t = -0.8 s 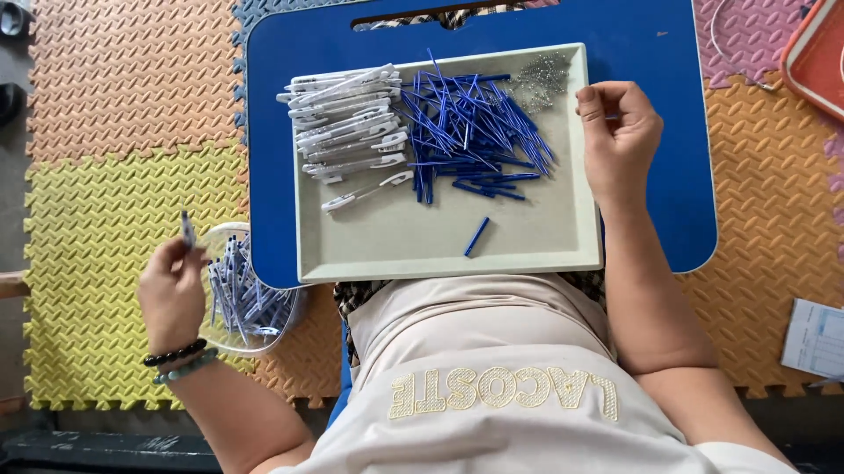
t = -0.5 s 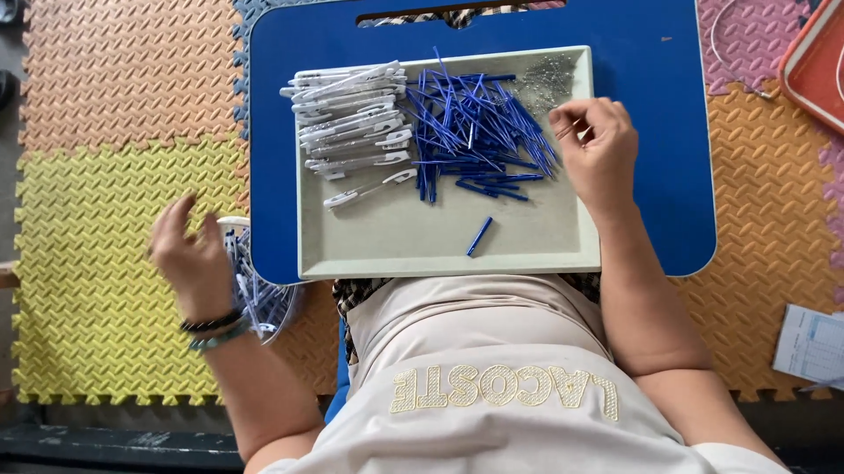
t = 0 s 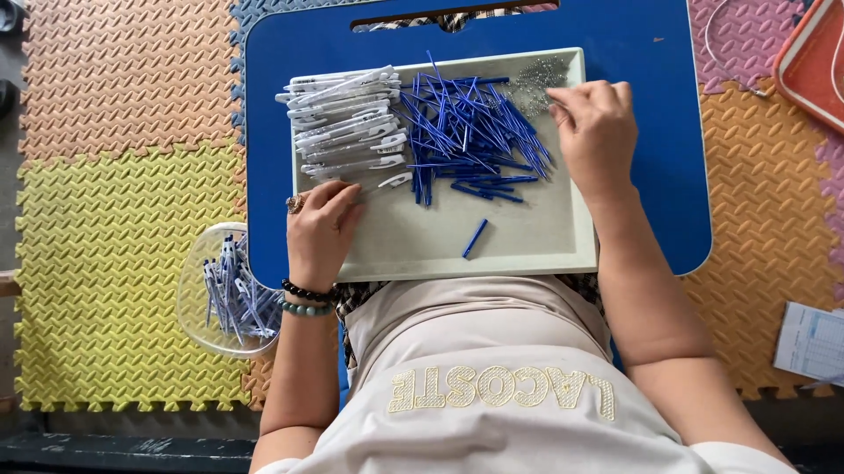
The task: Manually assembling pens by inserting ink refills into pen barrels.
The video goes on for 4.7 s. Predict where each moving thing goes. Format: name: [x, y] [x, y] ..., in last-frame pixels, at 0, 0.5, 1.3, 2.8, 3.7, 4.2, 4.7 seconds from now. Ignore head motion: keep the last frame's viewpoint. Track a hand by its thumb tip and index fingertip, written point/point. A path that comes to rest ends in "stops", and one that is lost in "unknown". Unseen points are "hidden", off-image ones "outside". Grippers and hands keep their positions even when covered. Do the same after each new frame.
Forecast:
white pen barrel: [361, 190] [355, 195] [407, 190] [430, 178] [432, 166] [442, 173] [468, 192]
blue ink refill: hidden hidden hidden hidden hidden [465, 168] [515, 122]
left hand: [359, 205]/[359, 190] [338, 206]/[339, 194] [421, 206]/[408, 182] [429, 181]/[431, 155] [429, 164]/[429, 133] [440, 173]/[444, 143] [471, 201]/[477, 159]
right hand: [555, 103]/[550, 89] [540, 110]/[548, 107] [520, 122]/[526, 122] [461, 139]/[461, 134] [457, 185]/[452, 157] [455, 181]/[451, 158] [504, 128]/[514, 104]

